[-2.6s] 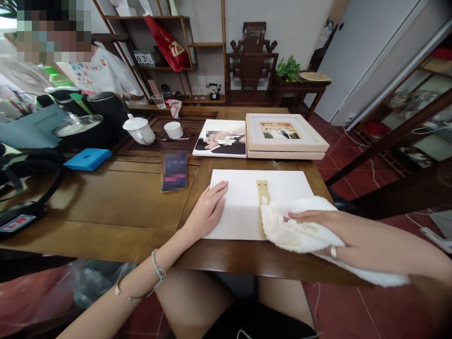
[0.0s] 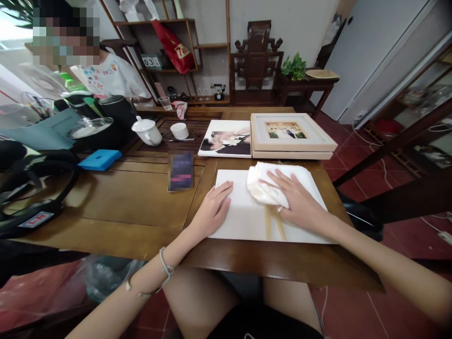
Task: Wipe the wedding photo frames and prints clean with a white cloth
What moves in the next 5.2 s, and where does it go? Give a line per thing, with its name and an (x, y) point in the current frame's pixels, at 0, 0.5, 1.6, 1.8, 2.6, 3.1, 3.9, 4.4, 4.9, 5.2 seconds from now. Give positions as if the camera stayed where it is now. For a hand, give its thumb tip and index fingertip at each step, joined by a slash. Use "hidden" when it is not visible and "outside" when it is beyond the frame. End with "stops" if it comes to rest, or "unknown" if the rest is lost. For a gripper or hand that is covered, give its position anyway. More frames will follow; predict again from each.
white cloth: (281, 187) (265, 245) (262, 190) (244, 181) (292, 197) (268, 188) (265, 180) (270, 212) (278, 217) (279, 200)
right hand: (276, 204)/(260, 180) (256, 284)/(238, 232) (252, 183)/(252, 190) (230, 174)/(234, 180) (289, 221)/(272, 194) (262, 210)/(251, 180) (257, 198)/(249, 173) (276, 242)/(250, 209) (290, 250)/(257, 215) (287, 224)/(264, 198)

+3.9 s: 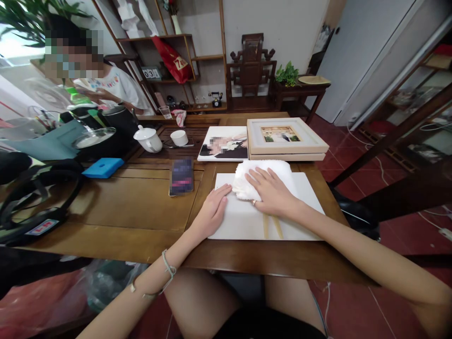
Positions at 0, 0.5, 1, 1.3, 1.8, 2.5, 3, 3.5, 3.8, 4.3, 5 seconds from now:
white cloth: (261, 182) (267, 212) (274, 216) (275, 200) (315, 244) (268, 219) (283, 184) (292, 210) (270, 189) (255, 205) (239, 180)
right hand: (254, 199)/(246, 175) (273, 240)/(248, 210) (287, 248)/(255, 215) (284, 223)/(260, 199) (346, 276)/(290, 238) (272, 254)/(242, 220) (277, 191)/(272, 174) (288, 227)/(271, 203) (257, 211)/(247, 186) (257, 230)/(239, 207) (226, 181)/(228, 181)

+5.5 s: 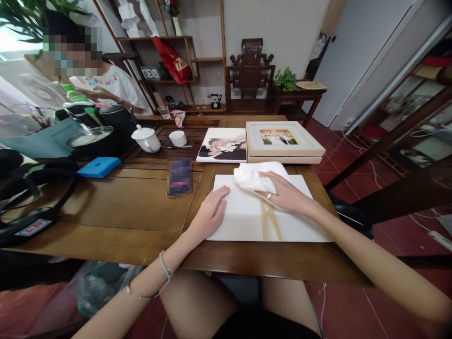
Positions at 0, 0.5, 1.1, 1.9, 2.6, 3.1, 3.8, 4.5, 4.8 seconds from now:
white cloth: (260, 180) (255, 225) (262, 224) (266, 227) (302, 238) (298, 187) (291, 179) (282, 185) (276, 212)
right hand: (258, 192)/(250, 177) (254, 260)/(236, 221) (267, 255)/(240, 225) (284, 259)/(247, 230) (317, 268)/(281, 233) (296, 207)/(284, 184) (287, 193)/(275, 175) (285, 202)/(267, 181) (284, 237)/(262, 208)

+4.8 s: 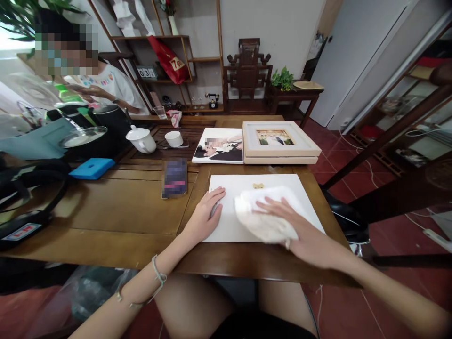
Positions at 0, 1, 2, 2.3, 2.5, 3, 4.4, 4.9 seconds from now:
white cloth: (270, 214) (253, 215) (234, 182) (245, 178) (250, 176) (248, 222) (259, 231) (285, 200)
right hand: (279, 239)/(256, 209) (254, 245)/(236, 213) (228, 187)/(224, 183) (246, 190)/(236, 176) (249, 192)/(240, 179) (244, 249)/(234, 225) (273, 260)/(243, 230) (293, 225)/(271, 201)

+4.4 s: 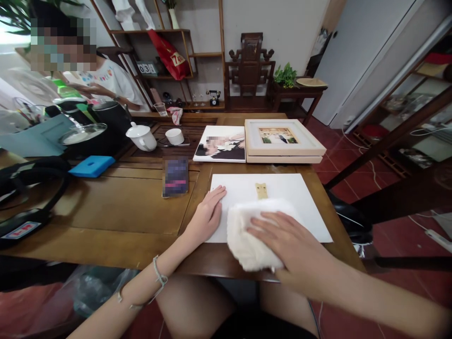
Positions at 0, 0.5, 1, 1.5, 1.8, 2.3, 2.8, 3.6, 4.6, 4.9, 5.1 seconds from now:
white cloth: (263, 233) (289, 201) (287, 183) (312, 243) (282, 180) (290, 225) (269, 183) (254, 214) (250, 176) (273, 184) (291, 190)
left hand: (221, 203)/(229, 192) (221, 204)/(229, 192) (222, 204)/(230, 192) (221, 203)/(230, 192) (221, 203)/(229, 192) (222, 204)/(229, 193) (221, 203)/(229, 192) (219, 200)/(227, 189) (222, 202)/(230, 196) (217, 200)/(218, 188) (213, 197)/(215, 186)
right hand: (277, 263)/(246, 231) (297, 227)/(275, 202) (293, 200)/(273, 178) (333, 265)/(288, 236) (284, 193)/(270, 176) (294, 239)/(280, 215) (263, 199)/(255, 180) (234, 234)/(231, 206) (245, 192)/(238, 181) (284, 207)/(265, 185) (297, 213)/(277, 190)

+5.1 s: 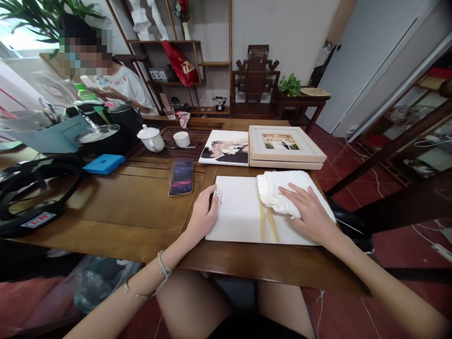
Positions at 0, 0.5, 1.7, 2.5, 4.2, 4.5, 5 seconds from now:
white cloth: (291, 194) (248, 217) (284, 206) (296, 213) stops
large dark wedding print with white back and stand: (263, 209) (267, 210) (249, 223) (133, 218) (234, 225) (210, 192) (219, 167)
small white-edged wedding print: (225, 148) (225, 148) (225, 148) (225, 148) (209, 136) (191, 132) (209, 136)
left hand: (217, 197)/(219, 187) (207, 190)/(215, 186) (207, 218)/(202, 205) unknown
right hand: (297, 216)/(277, 193) (260, 242)/(230, 229) (309, 231)/(282, 211) (246, 252)/(229, 232) (259, 228)/(257, 212) (231, 198)/(232, 191) (233, 156)/(231, 158)

